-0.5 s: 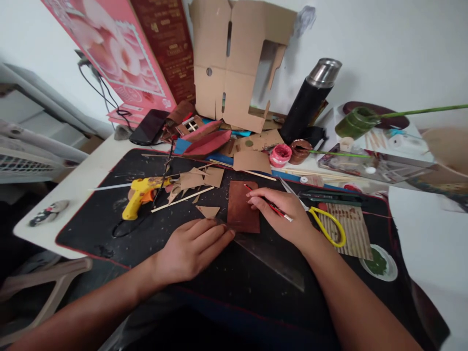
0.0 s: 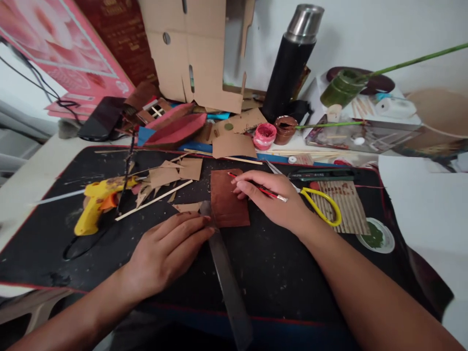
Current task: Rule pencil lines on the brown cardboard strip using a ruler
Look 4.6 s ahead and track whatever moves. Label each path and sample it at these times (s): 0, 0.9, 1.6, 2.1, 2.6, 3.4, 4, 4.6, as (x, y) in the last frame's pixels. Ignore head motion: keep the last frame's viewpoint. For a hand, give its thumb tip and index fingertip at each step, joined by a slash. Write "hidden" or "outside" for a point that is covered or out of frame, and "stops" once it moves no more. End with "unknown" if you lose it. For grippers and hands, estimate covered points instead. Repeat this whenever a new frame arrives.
clear plastic ruler: (225, 271) (217, 266) (218, 270) (217, 270) (217, 270) (218, 270) (218, 268) (243, 257)
left hand: (199, 236)/(212, 231) (192, 258)/(217, 252) (199, 252)/(215, 249) (199, 252)/(213, 250) (199, 251)/(214, 250) (198, 251)/(215, 250) (199, 251)/(216, 250) (185, 249)/(210, 236)

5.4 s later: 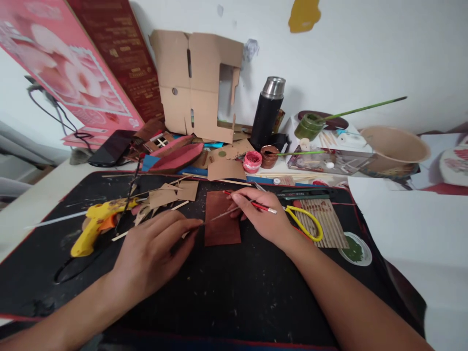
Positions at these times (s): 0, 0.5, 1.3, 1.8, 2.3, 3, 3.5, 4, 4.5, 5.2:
red pencil: (252, 202) (267, 192) (254, 209) (250, 213) (243, 222) (249, 215) (246, 215) (251, 212) (249, 213) (250, 216)
clear plastic ruler: (223, 214) (247, 251) (248, 239) (237, 238) (236, 242) (241, 241) (235, 231) (235, 224) (226, 225) (222, 226)
brown painted cardboard strip: (222, 218) (222, 218) (222, 218) (222, 218) (222, 218) (222, 218) (216, 205) stops
left hand: (193, 231)/(203, 227) (202, 267)/(218, 255) (218, 256)/(228, 245) (204, 248)/(204, 247) (205, 244)/(208, 244) (222, 243)/(225, 236) (212, 233)/(214, 223) (221, 232)/(221, 225) (199, 235)/(202, 229) (194, 242)/(202, 230)
right hand: (231, 196)/(226, 204) (248, 180)/(240, 188) (235, 205)/(232, 213) (233, 208)/(229, 213) (227, 216)/(228, 223) (233, 210)/(231, 215) (231, 212)/(233, 218) (236, 207)/(238, 212) (234, 219)/(236, 210) (232, 218)/(236, 211)

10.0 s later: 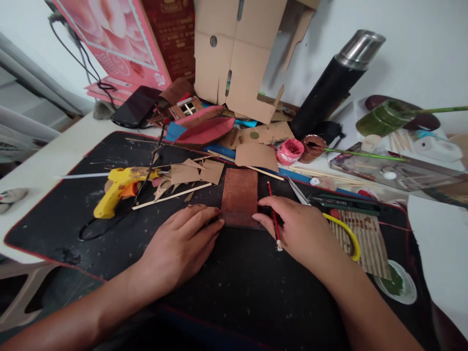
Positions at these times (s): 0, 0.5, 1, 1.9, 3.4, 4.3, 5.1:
red pencil: (274, 215) (277, 212) (289, 223) (265, 211) stops
right hand: (255, 214)/(259, 206) (259, 209)/(260, 204) (263, 207)/(253, 206) (247, 197)/(240, 217) (246, 197)/(241, 219) stops

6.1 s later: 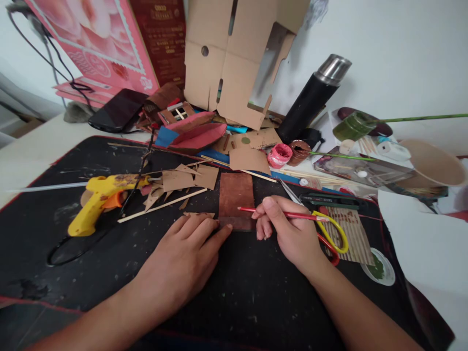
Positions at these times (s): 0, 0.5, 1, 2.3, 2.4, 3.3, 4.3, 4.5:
red pencil: (282, 214) (286, 213) (264, 221) (282, 216) (282, 216) (277, 222) (274, 232) (273, 231)
clear plastic ruler: (238, 224) (242, 224) (241, 224) (256, 212) (256, 212) (257, 216) (248, 216) (248, 216)
brown painted cardboard strip: (236, 201) (236, 201) (236, 201) (237, 198) (236, 197) (232, 192) stops
left hand: (212, 241)/(230, 229) (214, 241)/(230, 228) (216, 238)/(230, 219) (217, 221)/(238, 198) (221, 223)/(236, 197) (244, 229)/(251, 224) (229, 234)/(242, 229) (232, 232)/(243, 228)
right hand: (263, 196)/(255, 218) (263, 204)/(259, 207) (250, 230)/(251, 221) (273, 220)/(273, 220) (274, 221)/(273, 219) (267, 223)/(271, 222) (257, 226)/(264, 228) (256, 229)/(264, 228)

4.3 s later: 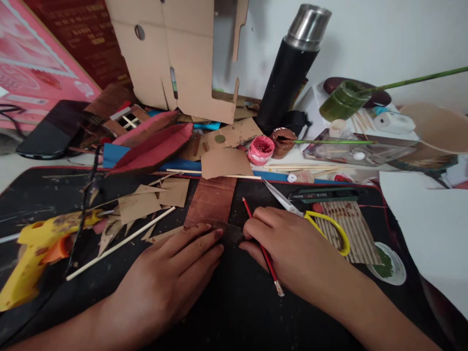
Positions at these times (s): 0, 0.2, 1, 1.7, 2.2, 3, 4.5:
left hand: (206, 263)/(223, 252) (209, 262)/(223, 252) (210, 253)/(221, 247) (208, 252)/(220, 245) (208, 252)/(221, 244) stops

